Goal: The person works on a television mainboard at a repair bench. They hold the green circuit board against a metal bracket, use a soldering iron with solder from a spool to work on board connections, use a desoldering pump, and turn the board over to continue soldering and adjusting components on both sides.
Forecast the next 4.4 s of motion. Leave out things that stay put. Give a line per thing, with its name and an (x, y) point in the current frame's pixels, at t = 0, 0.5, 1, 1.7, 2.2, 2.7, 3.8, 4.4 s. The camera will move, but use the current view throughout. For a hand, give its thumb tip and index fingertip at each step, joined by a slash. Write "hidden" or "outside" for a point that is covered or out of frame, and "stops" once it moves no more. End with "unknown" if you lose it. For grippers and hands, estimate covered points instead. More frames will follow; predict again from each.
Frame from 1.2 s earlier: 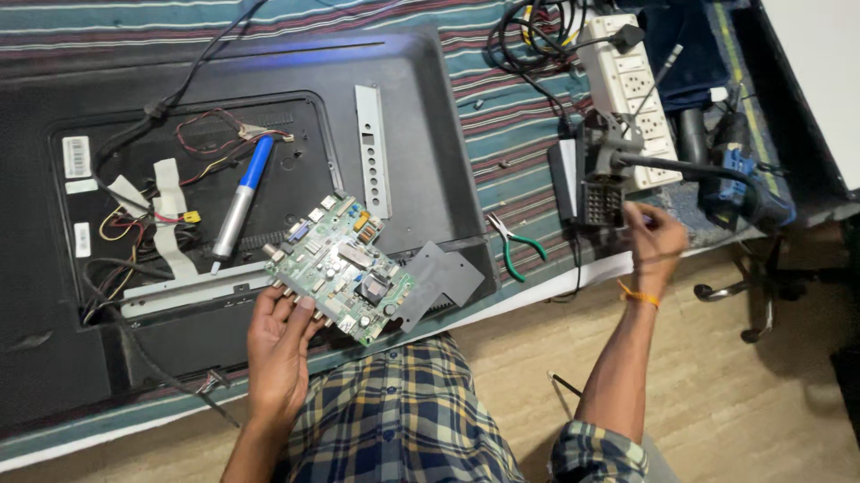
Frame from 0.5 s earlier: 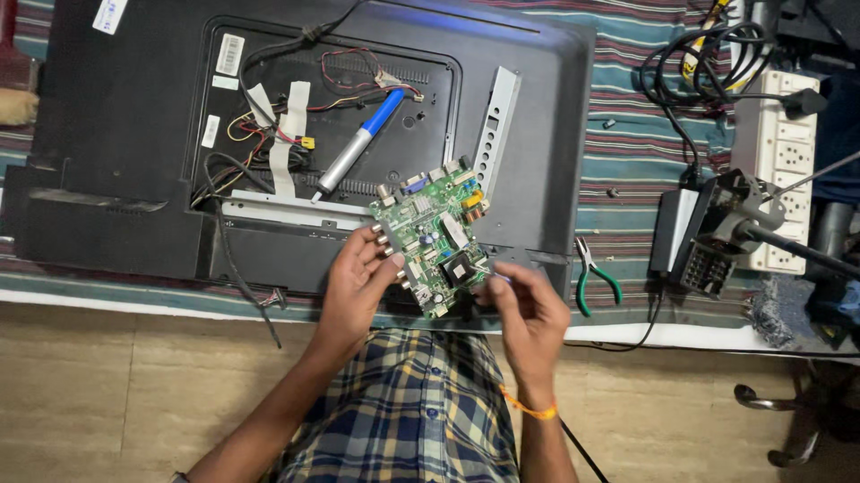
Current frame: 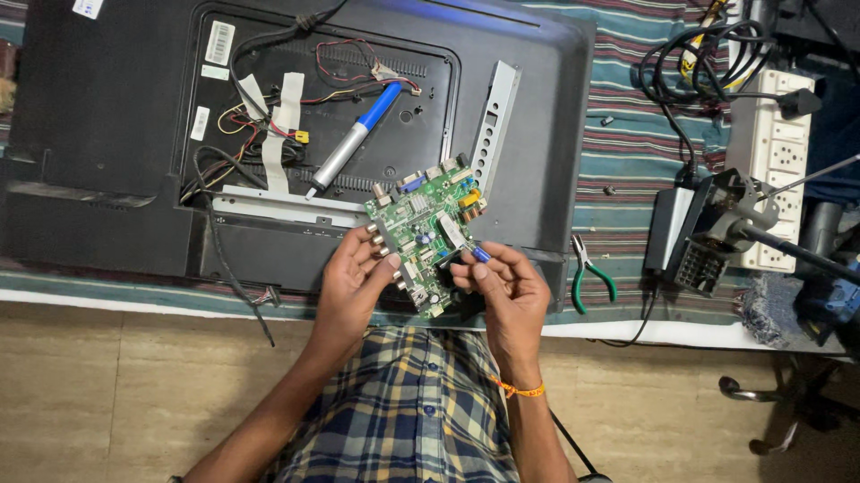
green TV mainboard: (427, 237) (427, 238) (430, 239) (432, 238) (430, 238) (430, 239) (442, 235) (446, 235)
small blue capacitor: (480, 254) (464, 254) (455, 257) (462, 258) (460, 259) (449, 259) (453, 256) (449, 247)
left hand: (396, 257)/(393, 228) (398, 255)/(395, 227) (397, 258)/(394, 231) (398, 260)/(395, 230) (397, 260)/(394, 231) (398, 262)/(395, 233) (411, 266)/(406, 232) (419, 271)/(412, 234)
right hand: (480, 267)/(483, 245) (471, 268)/(473, 251) (464, 268)/(470, 256) (466, 268)/(471, 254) (464, 268)/(469, 253) (456, 272)/(458, 257) (457, 270)/(470, 254) (410, 331)/(469, 250)

